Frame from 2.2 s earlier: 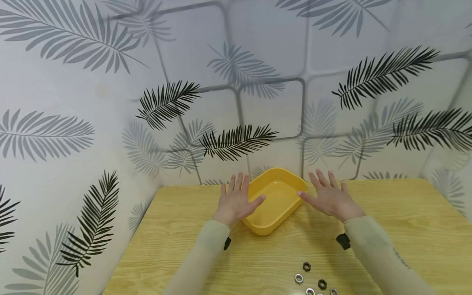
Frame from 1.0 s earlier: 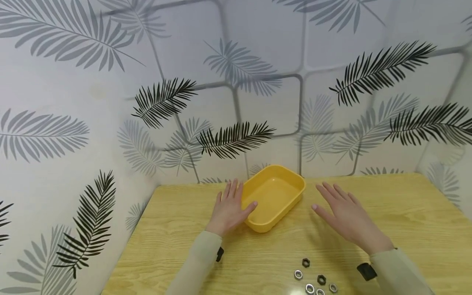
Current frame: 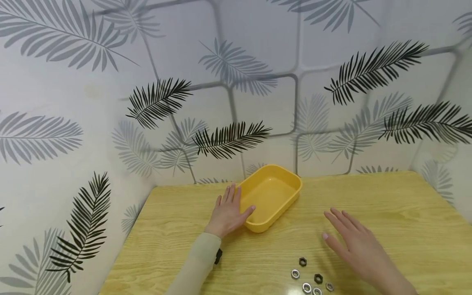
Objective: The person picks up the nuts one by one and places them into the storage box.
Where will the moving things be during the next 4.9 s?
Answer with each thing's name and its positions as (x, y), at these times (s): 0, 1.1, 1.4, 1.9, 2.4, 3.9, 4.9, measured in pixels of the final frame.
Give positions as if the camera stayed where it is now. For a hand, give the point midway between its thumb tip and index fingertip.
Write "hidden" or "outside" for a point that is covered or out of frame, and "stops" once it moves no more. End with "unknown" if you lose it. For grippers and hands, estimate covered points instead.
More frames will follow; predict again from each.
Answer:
black hex nut: (319, 279) (319, 279) (319, 279) (319, 279) (319, 279) (319, 278) (321, 265)
right hand: (317, 216) (319, 245) (322, 254) (322, 265) (316, 272) (312, 270) (313, 260)

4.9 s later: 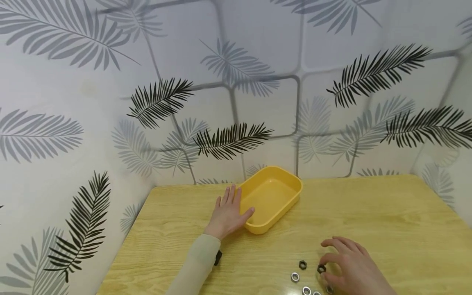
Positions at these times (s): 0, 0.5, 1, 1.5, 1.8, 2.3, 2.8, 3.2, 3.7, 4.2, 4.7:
black hex nut: (322, 269) (320, 260) (317, 249) (314, 238) (313, 233) (311, 225) (306, 214) (302, 206) (299, 200) (296, 193) (291, 190)
right hand: (313, 263) (314, 254) (310, 243) (308, 234) (308, 228) (305, 221) (301, 212) (298, 204) (295, 197) (292, 192) (288, 188)

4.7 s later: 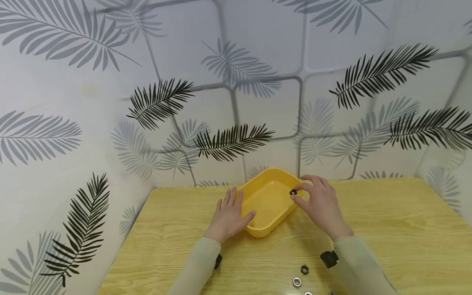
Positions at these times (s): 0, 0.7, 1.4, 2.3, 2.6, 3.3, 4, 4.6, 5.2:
black hex nut: (293, 193) (283, 189) (275, 192) (267, 200) (265, 204) (266, 208) stops
right hand: (290, 191) (281, 187) (273, 189) (265, 199) (264, 201) (268, 199) (283, 201) (293, 204) (304, 213)

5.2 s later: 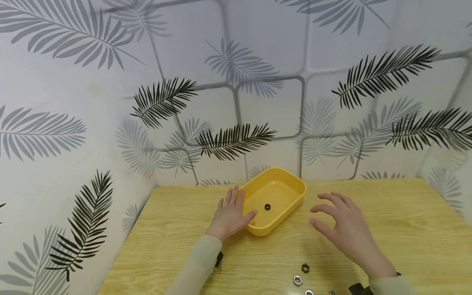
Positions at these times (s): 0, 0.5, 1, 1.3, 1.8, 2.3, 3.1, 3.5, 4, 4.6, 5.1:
small silver hex nut: (333, 293) (333, 293) (333, 293) hidden hidden hidden hidden hidden (330, 273) (322, 250) (318, 231)
right hand: (306, 212) (312, 227) (319, 248) (324, 259) (323, 271) (322, 281) (322, 283) (322, 279) (322, 265) (315, 242) (312, 226)

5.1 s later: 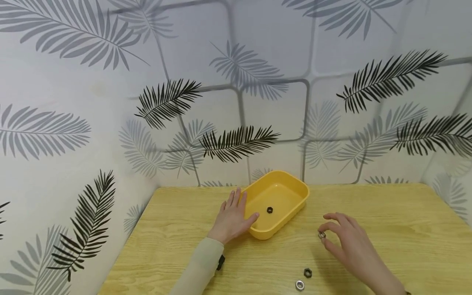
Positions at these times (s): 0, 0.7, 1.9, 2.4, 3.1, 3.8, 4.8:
small silver hex nut: (322, 235) (311, 215) (296, 197) (286, 191) (280, 193) (278, 198) (276, 205)
right hand: (316, 230) (305, 211) (291, 195) (282, 188) (276, 190) (274, 195) (275, 196)

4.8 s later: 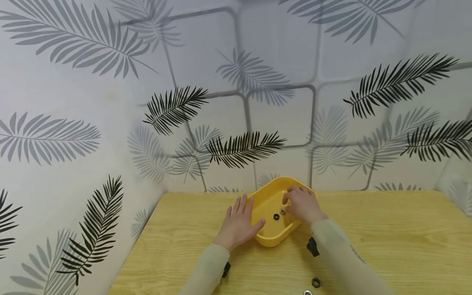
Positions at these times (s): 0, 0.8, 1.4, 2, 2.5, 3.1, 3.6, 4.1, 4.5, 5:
right hand: (282, 202) (294, 197) (299, 197) (310, 207) (316, 219) (322, 237) (324, 257) (320, 279) (319, 289) (318, 294)

